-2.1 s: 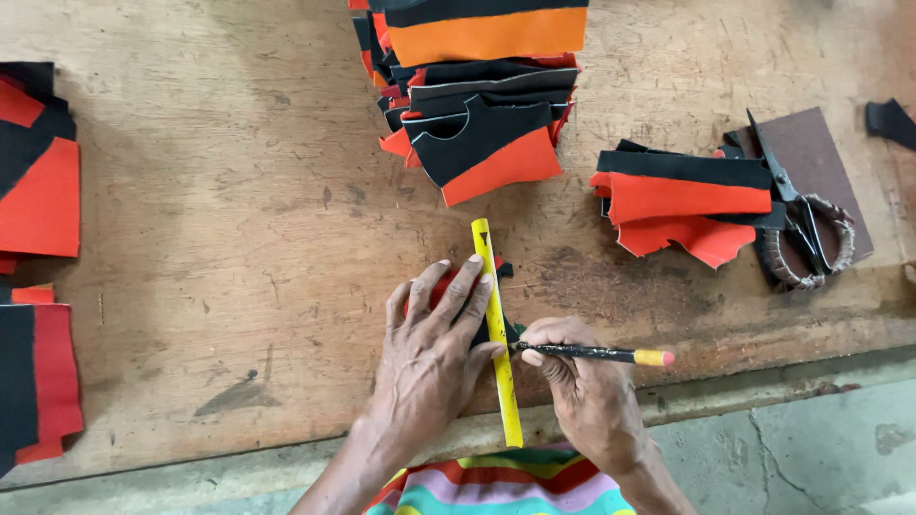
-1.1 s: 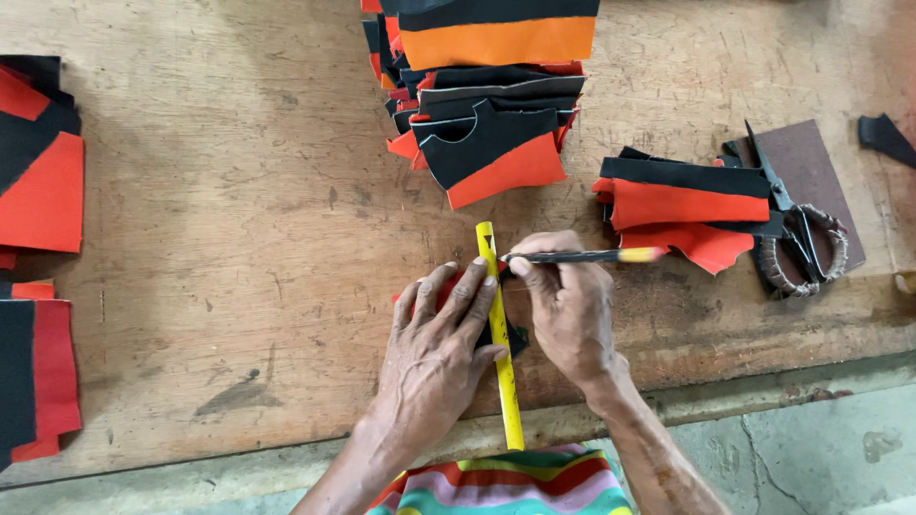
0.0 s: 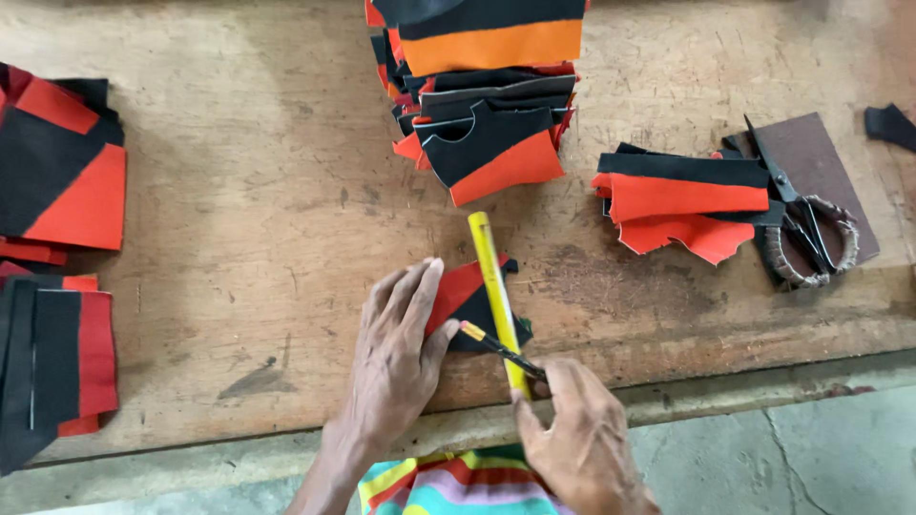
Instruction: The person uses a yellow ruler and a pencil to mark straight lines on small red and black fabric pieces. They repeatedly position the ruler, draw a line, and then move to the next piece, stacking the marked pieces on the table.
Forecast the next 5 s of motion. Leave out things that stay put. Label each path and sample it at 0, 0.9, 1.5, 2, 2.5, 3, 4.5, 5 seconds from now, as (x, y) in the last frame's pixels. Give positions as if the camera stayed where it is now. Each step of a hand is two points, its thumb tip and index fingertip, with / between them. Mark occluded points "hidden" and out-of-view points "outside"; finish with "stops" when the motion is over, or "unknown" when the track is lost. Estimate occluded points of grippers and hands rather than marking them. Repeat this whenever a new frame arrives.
yellow ruler: (499, 308) (607, 275) (589, 278) (611, 304) (591, 285) (588, 287) (578, 279) (500, 297)
black pencil with eraser: (512, 358) (631, 388) (637, 345) (660, 340) (646, 341) (638, 340) (632, 331) (551, 357)
red and black tapered fabric piece: (472, 306) (490, 293) (480, 292) (537, 237) (708, 219) (668, 220) stops
red and black notched fabric piece: (491, 152) (491, 152) (491, 152) (491, 152) (491, 152) (491, 152) (490, 289) (498, 296)
left hand: (451, 324)/(434, 262) (447, 298)/(431, 290) (458, 323)/(433, 287) (514, 239)/(525, 211) (803, 171)/(803, 151) (594, 185)/(616, 147) (515, 314)/(493, 224) (495, 293)/(497, 233)
right hand: (519, 393)/(538, 370) (610, 379)/(612, 355) (629, 368)/(633, 339) (646, 358)/(651, 334) (640, 358)/(649, 336) (636, 356)/(648, 337) (635, 356)/(636, 344) (551, 380)/(554, 360)

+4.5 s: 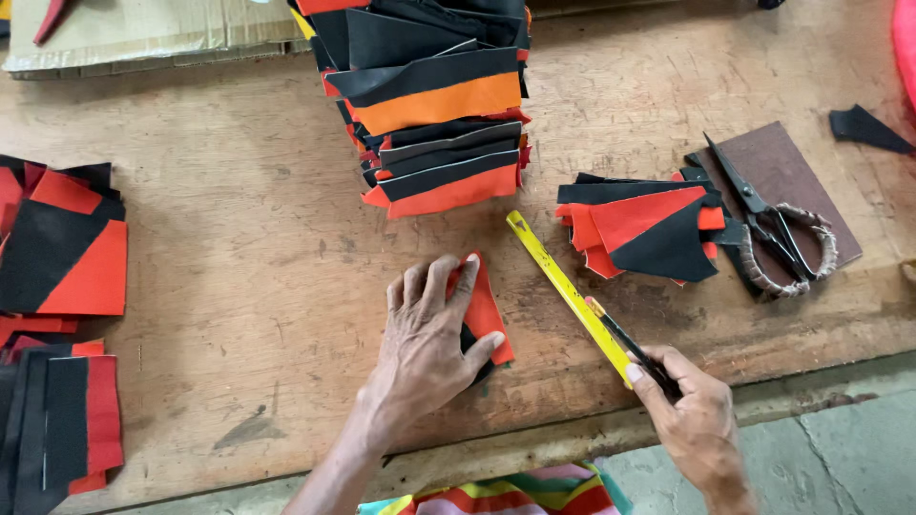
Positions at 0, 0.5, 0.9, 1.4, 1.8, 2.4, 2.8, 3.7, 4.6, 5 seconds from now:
yellow ruler: (572, 300) (494, 324) (493, 325) (498, 321) stops
black pencil with eraser: (631, 349) (547, 381) (518, 408) (518, 406) (516, 412) (513, 415) (513, 415) (514, 413) (514, 413) (634, 365)
left hand: (499, 342)/(471, 259) (477, 324)/(471, 268) (485, 329)/(467, 269) (489, 328)/(472, 268) (488, 330)/(473, 269) (488, 325)/(474, 269) (489, 324)/(476, 271) (495, 333)/(474, 273) stops
right hand: (635, 375)/(637, 362) (547, 404)/(550, 383) (526, 435)/(537, 377) (532, 431)/(539, 378) (532, 433)/(535, 378) (536, 433)/(536, 375) (535, 433)/(536, 374) (536, 433)/(537, 376) (539, 433)/(536, 372) (596, 382)/(578, 370)

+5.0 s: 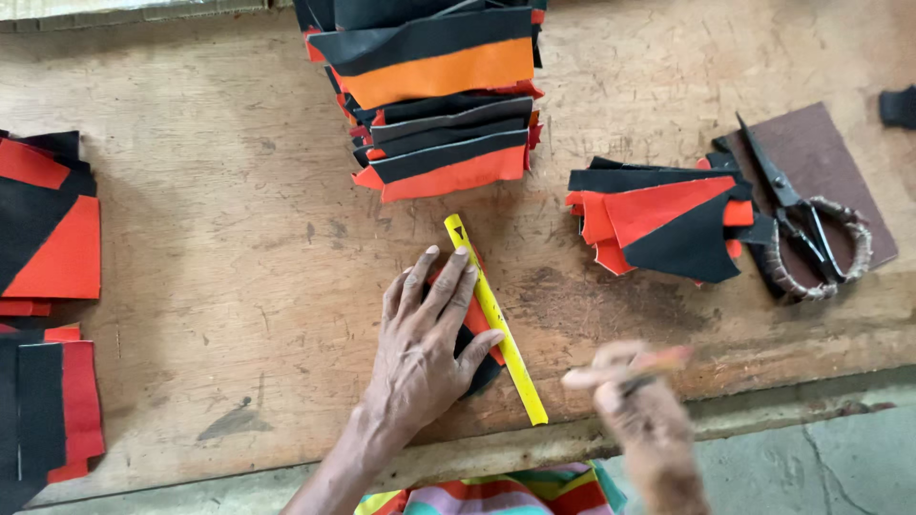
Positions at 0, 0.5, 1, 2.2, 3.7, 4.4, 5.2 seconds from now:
yellow ruler: (495, 319) (494, 320) (491, 318) (537, 284) (545, 288) (565, 303) (555, 309)
black pencil with eraser: (641, 375) (558, 227) (527, 211) (572, 332) (594, 336) (620, 352) (619, 369)
red and black notched fabric piece: (469, 329) (469, 330) (466, 329) (461, 323) (450, 351) (462, 330) (460, 341)
left hand: (497, 336)/(469, 267) (493, 337)/(466, 270) (490, 335)/(463, 269) (407, 313)/(379, 268) (401, 327)/(399, 313) (424, 375)/(421, 362) (417, 354)/(413, 328)
right hand: (599, 391)/(580, 377) (493, 245)/(497, 237) (474, 237)/(483, 232) (574, 376)/(592, 358) (601, 367)/(607, 355) (614, 398)/(611, 380) (602, 411)/(599, 394)

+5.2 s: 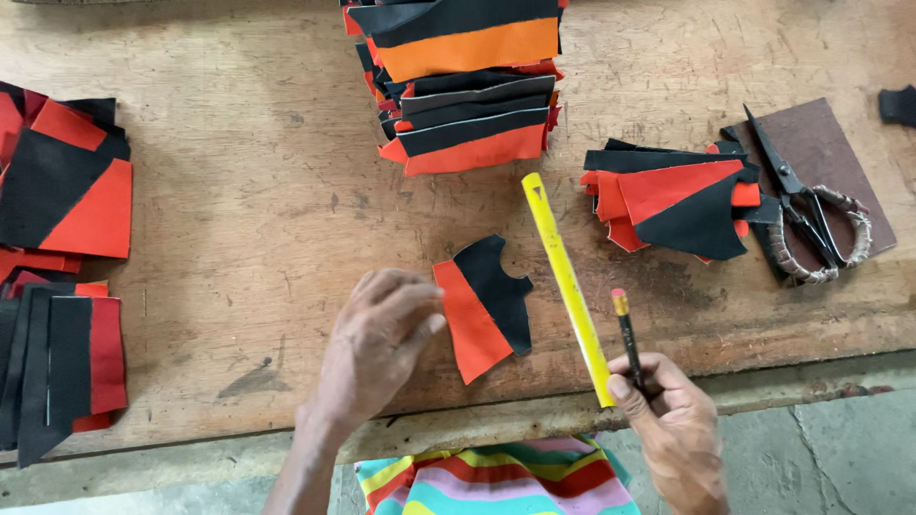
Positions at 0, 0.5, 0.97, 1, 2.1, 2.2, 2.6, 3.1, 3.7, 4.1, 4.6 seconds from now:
yellow ruler: (568, 289) (500, 323) (499, 322) (499, 322) (509, 310) stops
black pencil with eraser: (630, 346) (540, 387) (514, 410) (514, 412) (529, 415) stops
left hand: (441, 319)/(437, 294) (467, 361)/(480, 290) (465, 365)/(482, 292) (464, 365)/(482, 292) (470, 359)/(489, 286) stops
right hand: (613, 385)/(609, 371) (535, 410)/(537, 390) (509, 436)/(533, 369) (511, 435)/(532, 370) (541, 427)/(554, 364) (541, 426)/(556, 365) (543, 427)/(551, 363) (548, 427)/(550, 362) (541, 428)/(548, 363) stops

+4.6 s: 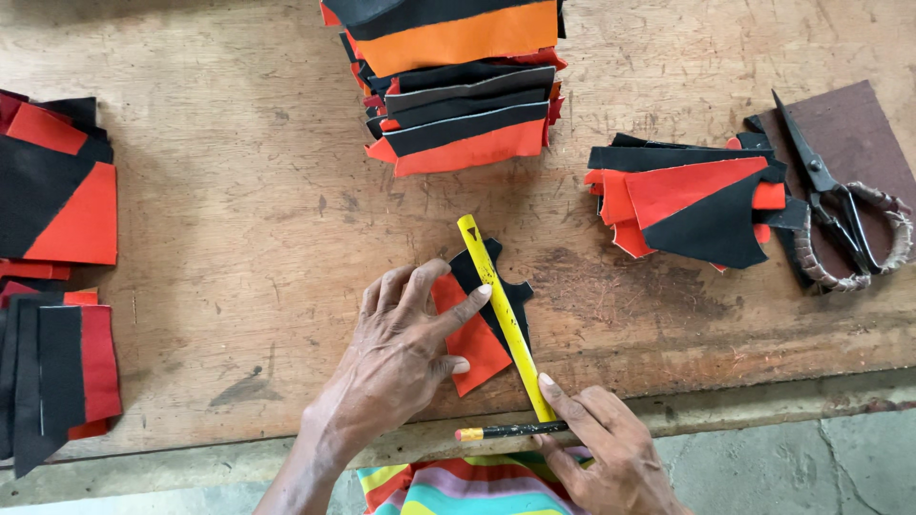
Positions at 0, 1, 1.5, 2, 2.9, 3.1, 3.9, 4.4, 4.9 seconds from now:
yellow ruler: (507, 319) (504, 330) (498, 327) (497, 332) (503, 318) (503, 316) (538, 312) (594, 292) (596, 288)
black pencil with eraser: (521, 429) (663, 281) (543, 223) (593, 282) (608, 342) (592, 298) (569, 358) (647, 337) (649, 335)
left hand: (463, 373)/(483, 297) (507, 350)/(489, 290) (504, 348)/(483, 287) (501, 348)/(484, 288) (507, 347)/(489, 287) (508, 345)/(491, 285) (443, 311)/(434, 282) (413, 301)/(404, 290) (456, 349)/(445, 343)
right hand: (538, 443)/(549, 375) (570, 302)/(559, 291) (487, 239)/(493, 232) (538, 308)/(536, 305) (542, 347)/(546, 337) (530, 319)/(533, 306) (566, 387)/(588, 358) (624, 373)/(640, 353) (625, 368)/(642, 350)

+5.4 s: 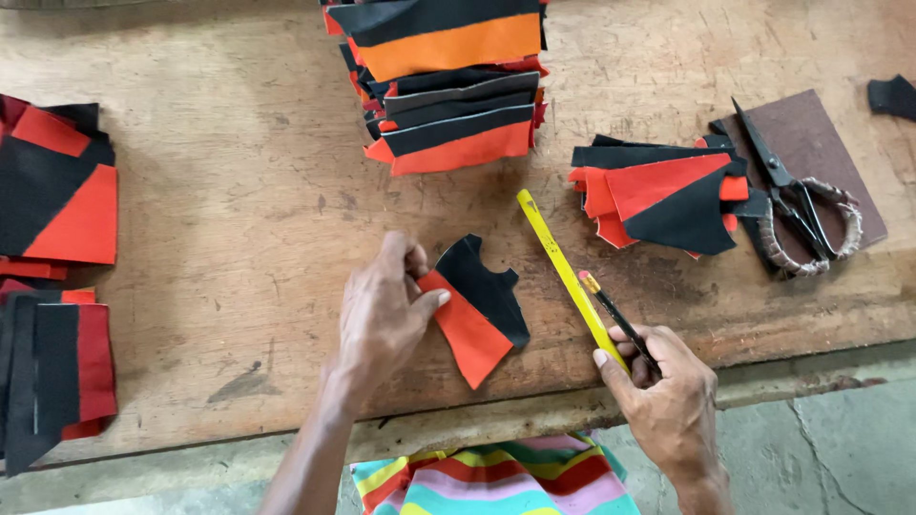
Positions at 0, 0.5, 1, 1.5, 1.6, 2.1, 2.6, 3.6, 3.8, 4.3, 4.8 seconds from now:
yellow ruler: (572, 283) (572, 280) (552, 283) (474, 301) stops
black pencil with eraser: (618, 320) (618, 318) (601, 329) (483, 353) (481, 352) (479, 359) (478, 359) (537, 207) (527, 207) (508, 216) (553, 263)
red and black notched fabric piece: (472, 309) (445, 288) (426, 283) stops
left hand: (441, 299)/(418, 271) (447, 234)/(449, 203) (412, 333)/(433, 263) (461, 308)/(447, 256) (464, 310)/(448, 254) stops
right hand: (602, 357)/(617, 334) (601, 353)/(618, 334) (584, 359)/(599, 337) (489, 380)/(504, 348) (490, 379)/(505, 345) (492, 381)/(507, 345) (491, 381)/(506, 345) (476, 231)/(484, 224) (468, 230)/(474, 226) (460, 233)/(463, 230) (494, 287)/(500, 277)

